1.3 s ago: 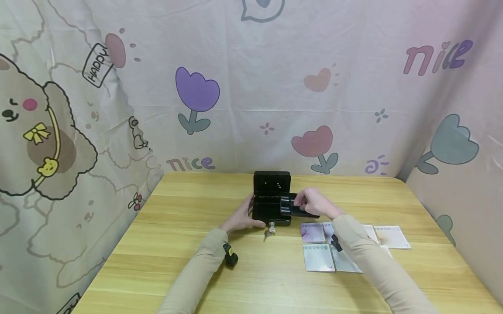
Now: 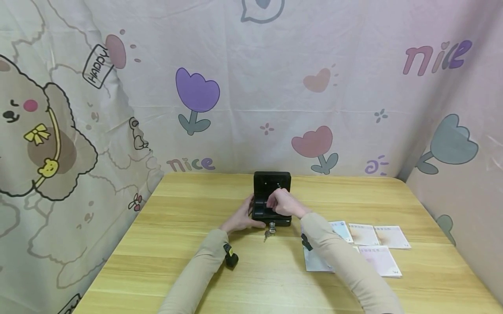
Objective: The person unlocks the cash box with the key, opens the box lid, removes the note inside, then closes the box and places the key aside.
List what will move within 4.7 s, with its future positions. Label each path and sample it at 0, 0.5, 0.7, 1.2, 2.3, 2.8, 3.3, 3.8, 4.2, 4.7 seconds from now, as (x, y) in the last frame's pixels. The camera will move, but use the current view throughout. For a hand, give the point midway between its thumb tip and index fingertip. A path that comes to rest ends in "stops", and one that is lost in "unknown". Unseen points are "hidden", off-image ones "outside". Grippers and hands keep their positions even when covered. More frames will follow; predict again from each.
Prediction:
right hand: (268, 209) (269, 210) (268, 211) (267, 211) (270, 195) (285, 181) (289, 180) (291, 185) (289, 194) (287, 206)

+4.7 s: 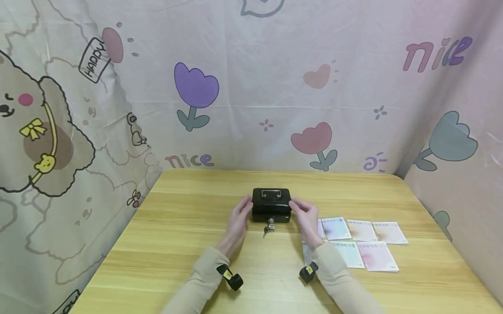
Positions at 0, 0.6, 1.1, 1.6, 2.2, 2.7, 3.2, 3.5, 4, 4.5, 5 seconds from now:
left hand: (246, 201) (249, 206) (248, 206) (250, 199) stops
right hand: (287, 203) (286, 207) (286, 207) (289, 210) (282, 222) (274, 229) (268, 229) stops

